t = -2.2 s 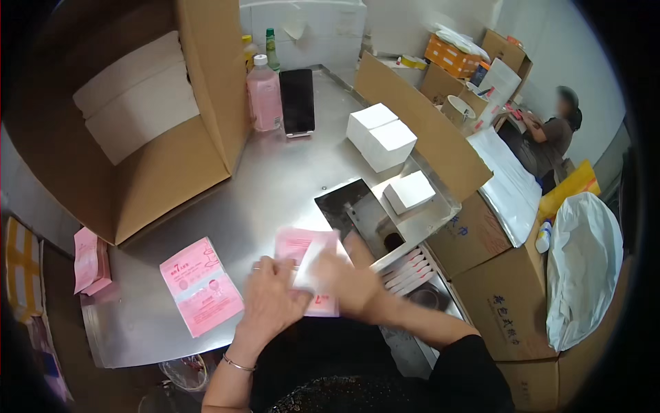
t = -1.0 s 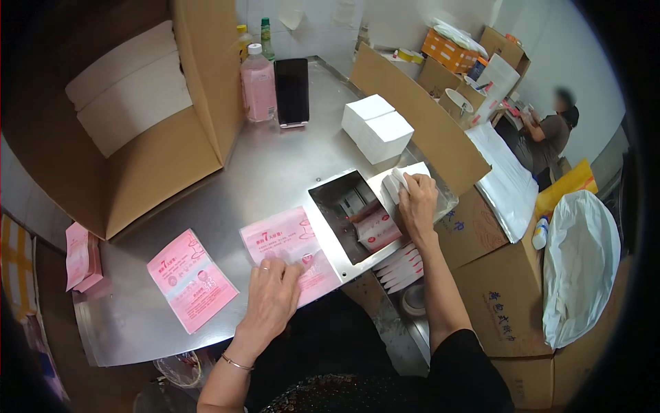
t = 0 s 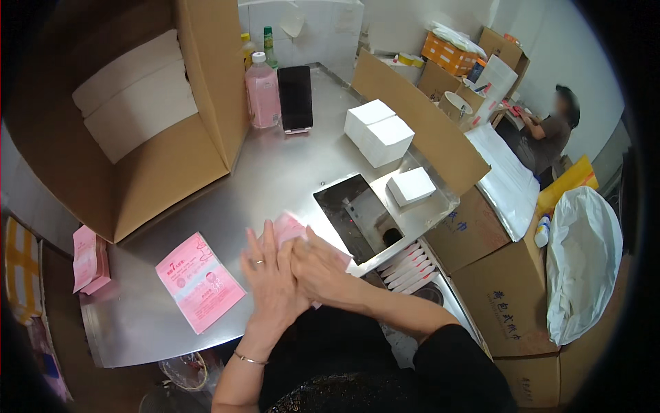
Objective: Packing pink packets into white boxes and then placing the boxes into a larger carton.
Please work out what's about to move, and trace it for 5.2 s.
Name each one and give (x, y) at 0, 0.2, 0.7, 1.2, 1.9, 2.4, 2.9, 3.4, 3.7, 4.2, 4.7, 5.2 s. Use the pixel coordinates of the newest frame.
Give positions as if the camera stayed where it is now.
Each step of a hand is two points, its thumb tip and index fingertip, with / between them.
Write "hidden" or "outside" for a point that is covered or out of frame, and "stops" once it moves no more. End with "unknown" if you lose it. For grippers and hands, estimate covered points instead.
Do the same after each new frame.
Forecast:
pink tissue wrapper: (307, 253) (295, 253) (309, 257) (322, 224) (373, 221) hidden hidden hidden hidden hidden hidden hidden
pink tissue wrapper: (200, 282) (200, 282) (200, 282) (200, 282) (247, 262) (315, 262) (316, 262) (303, 249) (299, 258) (323, 267) (306, 231) (299, 234)
folded white tissues: (320, 238) (292, 255) hidden hidden hidden hidden hidden hidden hidden hidden hidden hidden
folded white tissues: hidden hidden (409, 182) (318, 218) hidden hidden hidden hidden hidden hidden hidden hidden
folded white tissues: hidden hidden hidden hidden (409, 181) (421, 172) (405, 180) (348, 231) (302, 268) (333, 282) hidden hidden
folded white tissues: hidden hidden hidden hidden hidden hidden hidden hidden (405, 181) (370, 198) (308, 222) hidden
left hand: (310, 274)/(294, 238) (302, 282)/(289, 252) (316, 282)/(300, 258) (292, 290)/(294, 262) (261, 290)/(260, 275) (313, 286)/(312, 272) (314, 287)/(314, 270) (315, 272)/(288, 241) (315, 280)/(296, 248) (324, 294)/(315, 266) (304, 280)/(299, 251) (306, 276)/(293, 230)
right hand: (299, 266)/(293, 255) (383, 203)/(386, 183) (408, 195)/(406, 183) (320, 229)/(319, 220) (405, 194)/(403, 183) (416, 187)/(416, 170) (404, 189)/(404, 177) (292, 264)/(290, 254) (393, 188)/(400, 181) (385, 212)/(377, 192) (311, 243)/(298, 215) (294, 239)/(291, 224)

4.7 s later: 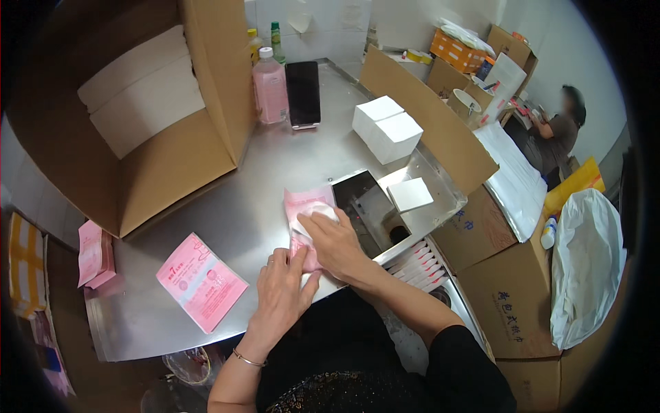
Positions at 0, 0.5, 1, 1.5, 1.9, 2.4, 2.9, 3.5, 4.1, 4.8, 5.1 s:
pink tissue wrapper: (312, 227) (305, 230) (371, 211) (371, 211) hidden hidden hidden hidden hidden hidden hidden
pink tissue wrapper: (202, 282) (202, 282) (201, 274) (199, 266) (194, 264) (291, 247) (284, 250) (282, 244) (288, 242) (303, 250) (312, 256)
short white tissue stack: (409, 195) (409, 195) (403, 189) (418, 106) hidden hidden hidden hidden hidden hidden hidden
tall white tissue stack: (396, 138) (396, 138) (396, 138) (396, 138) (396, 138) (396, 138) (396, 138) (396, 141) (413, 180) (422, 180) (422, 180)
tall white tissue stack: (375, 117) (375, 117) (375, 117) (375, 117) (375, 117) (375, 117) (375, 117) (374, 121) (400, 150) (407, 150) (407, 150)
folded white tissues: hidden hidden hidden hidden (400, 124) (404, 125) (303, 274) (287, 254) (279, 257) (311, 263) (322, 269)
left hand: (309, 276)/(304, 247) (312, 273)/(300, 227) (219, 294)/(205, 269) (208, 286)/(200, 278) (200, 288)/(197, 282) (310, 271)/(313, 259) (298, 291)/(285, 257) (309, 279)/(291, 254) (302, 274)/(278, 256) (309, 274)/(292, 259) (312, 276)/(300, 260)
right hand: (317, 240)/(304, 211) (300, 235)/(298, 219) (389, 204)/(395, 197) (409, 124)/(412, 115) (387, 138)/(390, 134) (398, 141)/(396, 126) (320, 287)/(303, 275) (367, 101)/(370, 91) (414, 166)/(417, 157) (418, 181)/(421, 175) (425, 187)/(426, 169)

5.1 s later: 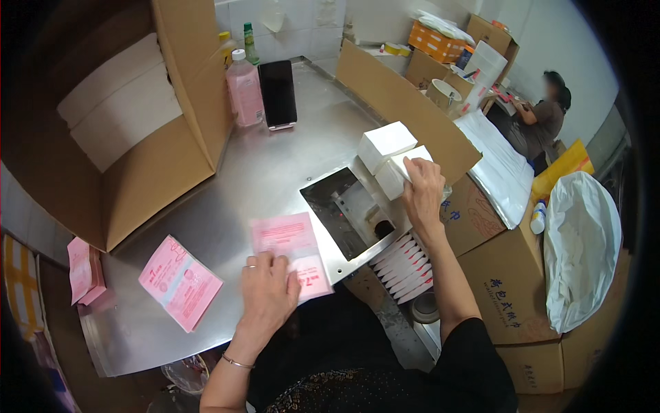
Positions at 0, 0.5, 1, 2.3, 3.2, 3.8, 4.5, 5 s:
pink tissue wrapper: (291, 258) (297, 211) (285, 256) hidden hidden hidden hidden hidden
pink tissue wrapper: (180, 283) (180, 283) (180, 283) (278, 259) (290, 254) (309, 257) (304, 258) (345, 217)
folded white tissues: (411, 160) (303, 200) (285, 268) hidden hidden hidden hidden hidden
folded white tissues: hidden hidden hidden (408, 161) (292, 264) (322, 269) hidden hidden
folded white tissues: hidden hidden hidden hidden (407, 164) (406, 161) (304, 259) hidden
left hand: (298, 277)/(284, 262) (298, 288)/(287, 249) (283, 281)/(271, 246) (278, 278)/(278, 264) (309, 279)/(287, 248) (310, 278)/(301, 255) (305, 289)/(299, 247) (195, 310)/(192, 300)
right hand: (406, 180)/(405, 162) (303, 223)/(292, 197) (301, 286)/(282, 273) (405, 178)/(404, 170) (392, 175)/(398, 164) (399, 171)/(400, 162) (306, 275)/(294, 259) (377, 190)/(381, 178)

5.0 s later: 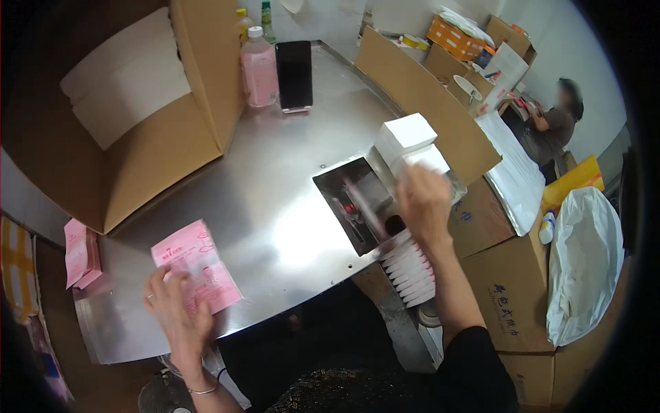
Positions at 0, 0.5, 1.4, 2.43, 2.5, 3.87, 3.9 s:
pink tissue wrapper: (196, 268) (319, 252) (314, 242) (315, 243) (302, 220) (382, 208) (382, 208)
pink tissue wrapper: hidden (203, 273) (203, 273) (203, 273) (203, 273) (202, 202) (200, 205)
folded white tissues: hidden (430, 163) (311, 242) hidden hidden hidden hidden
folded white tissues: hidden hidden (428, 163) (311, 236) (296, 215) hidden hidden
left hand: (198, 297)/(196, 286) (319, 278)/(325, 264) (328, 263)/(315, 237) (321, 281)/(313, 231) (328, 281)/(318, 226) (219, 258)/(208, 234) (225, 261)/(212, 238)
right hand: (399, 184)/(404, 172) (426, 181)/(425, 161) (417, 177)/(418, 174) (316, 266)/(302, 242) (302, 238)/(291, 204) (412, 173)/(417, 169) (411, 173)/(416, 170)

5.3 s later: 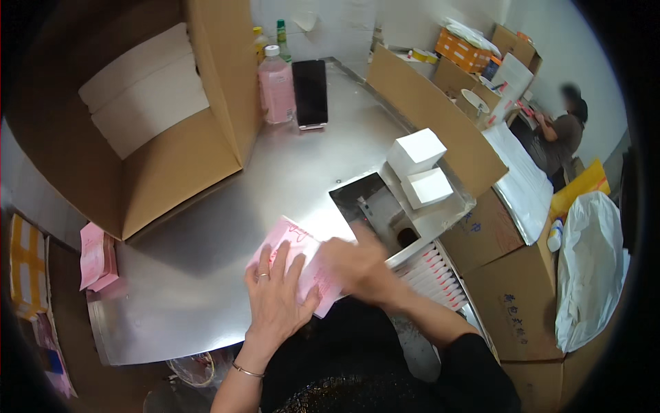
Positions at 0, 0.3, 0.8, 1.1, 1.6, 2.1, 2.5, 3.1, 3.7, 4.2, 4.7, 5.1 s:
pink tissue wrapper: (297, 265) (309, 266) (328, 270) (315, 255) (377, 205) (385, 236) hidden hidden hidden hidden hidden hidden
bundle of pink wrappers: (97, 256) (97, 256) (97, 256) (97, 256) (97, 256) (97, 264) (194, 298) (212, 307) (267, 335) (208, 293) (208, 293) (199, 295)
folded white tissues: (312, 258) (309, 266) (341, 283) hidden hidden hidden hidden hidden hidden hidden hidden hidden
folded white tissues: hidden (430, 180) (395, 194) hidden hidden hidden hidden hidden hidden hidden hidden hidden
left hand: (314, 290)/(301, 260) (328, 287)/(311, 257) (329, 301)/(322, 275) (333, 295)/(322, 245) (131, 259)/(111, 244) (120, 262)/(90, 248) (229, 318)/(172, 279) (203, 309)/(199, 289) (257, 334)/(259, 294) (220, 348)/(194, 320) (185, 388)/(179, 389) (230, 310)/(225, 284)
right hand: (335, 265)/(328, 254) (415, 191)/(419, 186) (404, 208)/(402, 191) (314, 259)/(311, 246) (387, 221)/(388, 211) (323, 268)/(315, 260) (235, 304)/(227, 292) (227, 299)/(232, 295) (301, 244)/(298, 245) (247, 339)/(245, 339) (270, 381)/(260, 373) (385, 235)/(383, 228)

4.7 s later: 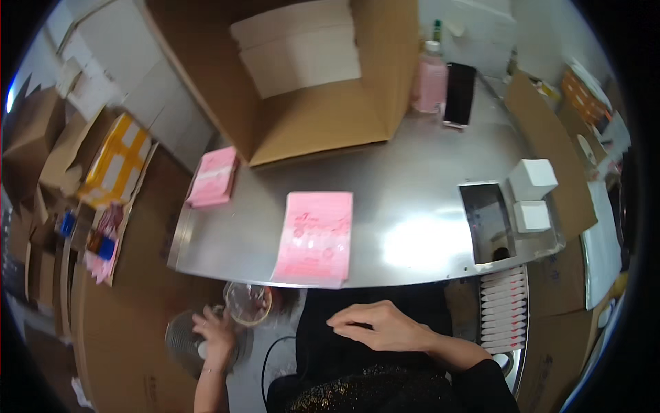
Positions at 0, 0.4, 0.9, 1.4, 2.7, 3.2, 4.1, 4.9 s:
bundle of pink wrappers: (315, 237) (309, 235) (316, 215) stops
pink tissue wrapper: hidden hidden (295, 217) (405, 252) (421, 254) (419, 242) (486, 240) hidden
pink tissue wrapper: hidden hidden hidden (305, 216) (305, 216) (305, 216) (361, 219) (425, 249)
folded white tissues: hidden hidden (528, 208) (407, 269) (434, 268) hidden hidden hidden
folded white tissues: hidden hidden hidden hidden hidden hidden (527, 211) (429, 245)
left hand: (231, 320)/(224, 320) (328, 260)/(334, 235) (288, 237)/(290, 230) (406, 286)/(413, 257) (419, 266)/(426, 245) (420, 274)/(431, 233) (340, 241)/(343, 237) (413, 277)/(421, 254)
right hand: (339, 335)/(331, 325) (484, 240)/(484, 233) (517, 214)/(518, 220) (421, 290)/(417, 273) (518, 222)/(521, 214) (421, 244)/(421, 232) (519, 218)/(520, 223) (440, 264)/(437, 247)

